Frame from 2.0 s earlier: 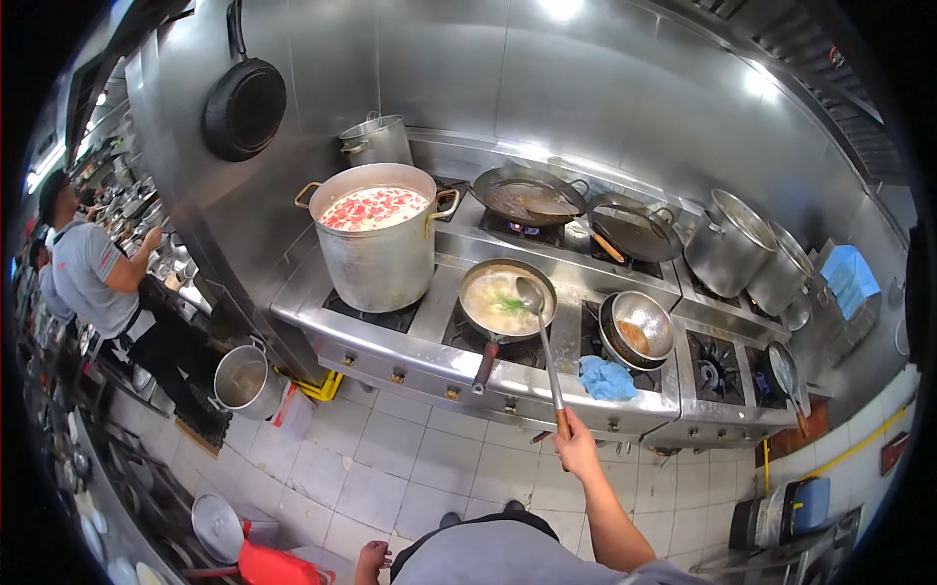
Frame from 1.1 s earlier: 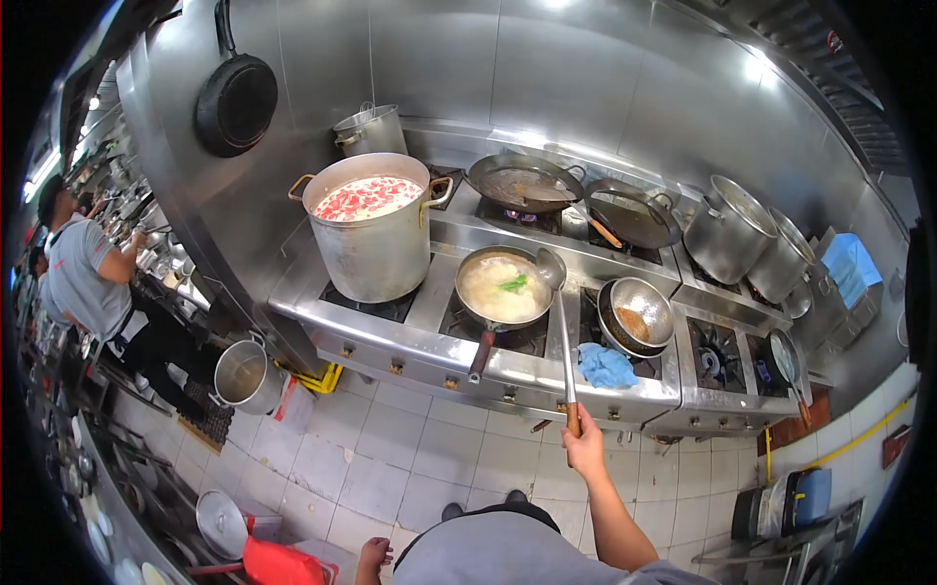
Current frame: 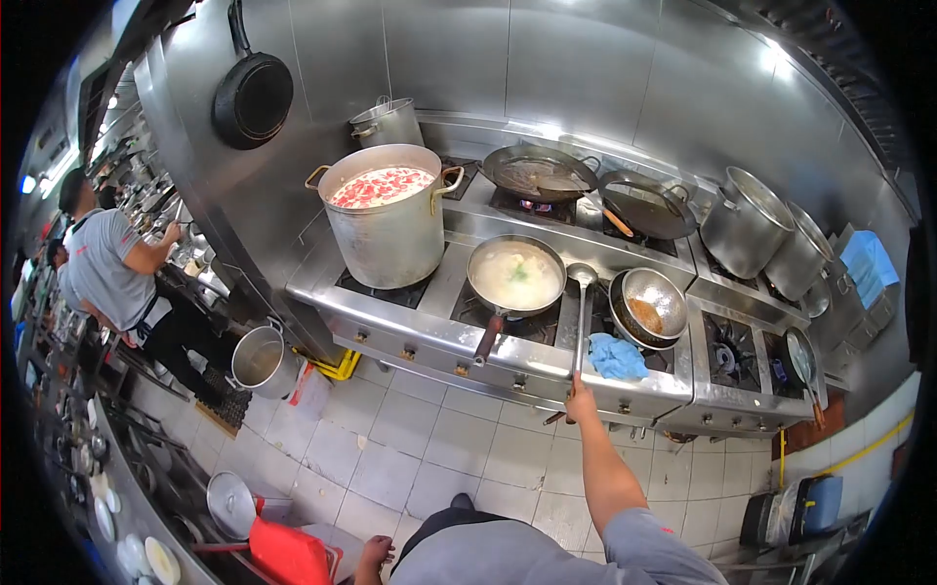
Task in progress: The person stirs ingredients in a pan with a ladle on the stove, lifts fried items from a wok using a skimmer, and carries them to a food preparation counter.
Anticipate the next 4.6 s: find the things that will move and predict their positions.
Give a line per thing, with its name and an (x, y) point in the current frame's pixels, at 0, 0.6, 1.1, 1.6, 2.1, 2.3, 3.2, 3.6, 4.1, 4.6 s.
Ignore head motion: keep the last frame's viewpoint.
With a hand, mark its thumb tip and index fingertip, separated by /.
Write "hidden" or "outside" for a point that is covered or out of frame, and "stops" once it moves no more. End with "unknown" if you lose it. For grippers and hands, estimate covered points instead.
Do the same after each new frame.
left hand: (391, 536)/(392, 537) (419, 539)/(419, 540) (418, 512)/(419, 512) (358, 508)/(360, 510) (365, 501)/(365, 502) (357, 506)/(357, 507) (361, 499)/(362, 500) stops
right hand: (570, 397)/(580, 367) (565, 563)/(567, 561) (574, 518)/(579, 511) (505, 520)/(510, 513) (497, 542)/(502, 537) (477, 527)/(483, 520) (488, 532)/(494, 525) stops

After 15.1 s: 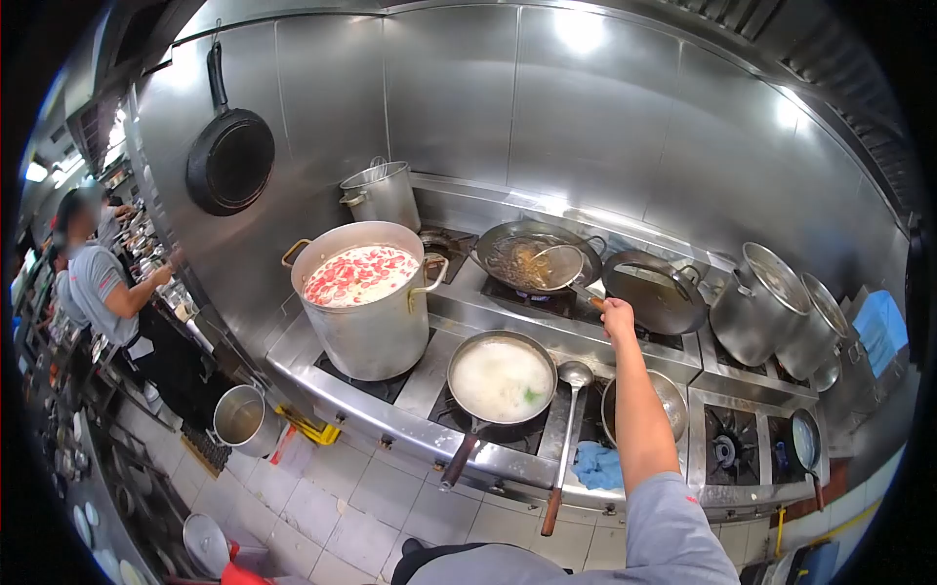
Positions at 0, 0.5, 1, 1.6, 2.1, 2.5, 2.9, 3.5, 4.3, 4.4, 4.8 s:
long metal ladle with wooden handle: (565, 440) (565, 440) (565, 440) (565, 440) (565, 440) (569, 440) (561, 430) (544, 436) (495, 453) (496, 455) (508, 468)
mesh skimmer with wooden handle: hidden hidden hidden (661, 398) (643, 439) stops

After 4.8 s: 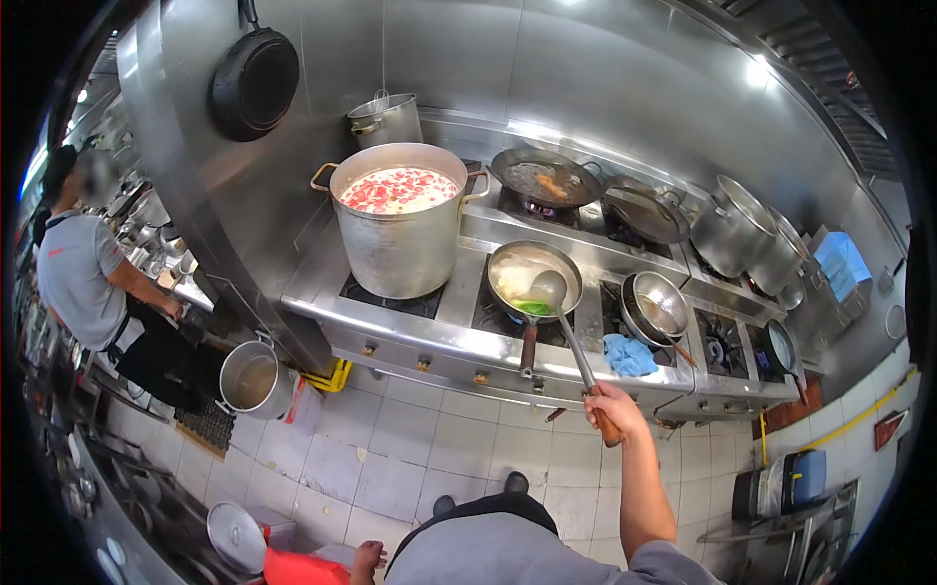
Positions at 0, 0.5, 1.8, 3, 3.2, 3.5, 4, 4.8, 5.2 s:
long metal ladle with wooden handle: (575, 348) (588, 338) (537, 318) (575, 334) (571, 331) (549, 317) (539, 315) (580, 338) (598, 333)
right hand: (590, 398)/(587, 391) (588, 392)/(591, 374) (551, 335)/(546, 338) (573, 378)/(581, 355) (571, 373)/(576, 361) (554, 345)/(555, 344) (550, 336)/(547, 336) (621, 393)/(617, 360) (648, 377)/(639, 347)

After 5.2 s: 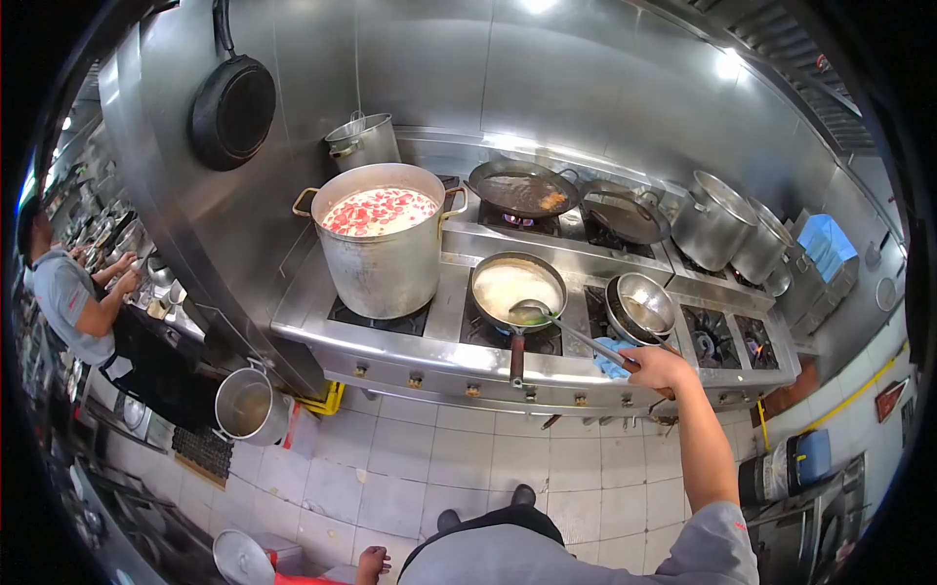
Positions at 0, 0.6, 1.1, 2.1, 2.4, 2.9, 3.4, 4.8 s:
long metal ladle with wooden handle: (584, 338) (594, 330) (584, 334) (575, 322) (581, 324) (573, 326) (568, 329) (555, 355)
left hand: (384, 547)/(385, 547) (382, 556)/(383, 557) (382, 554)/(383, 553) (385, 553)/(385, 553) (395, 550)/(395, 550) (416, 528)/(415, 529) (439, 531)/(437, 533) (405, 441)/(403, 444)
right hand: (637, 377)/(625, 348) (629, 370)/(621, 342) (637, 370)/(620, 337) (620, 357)/(607, 328) (621, 357)/(609, 333) (606, 354)/(594, 345) (594, 360)/(582, 348) (542, 422)/(543, 428)

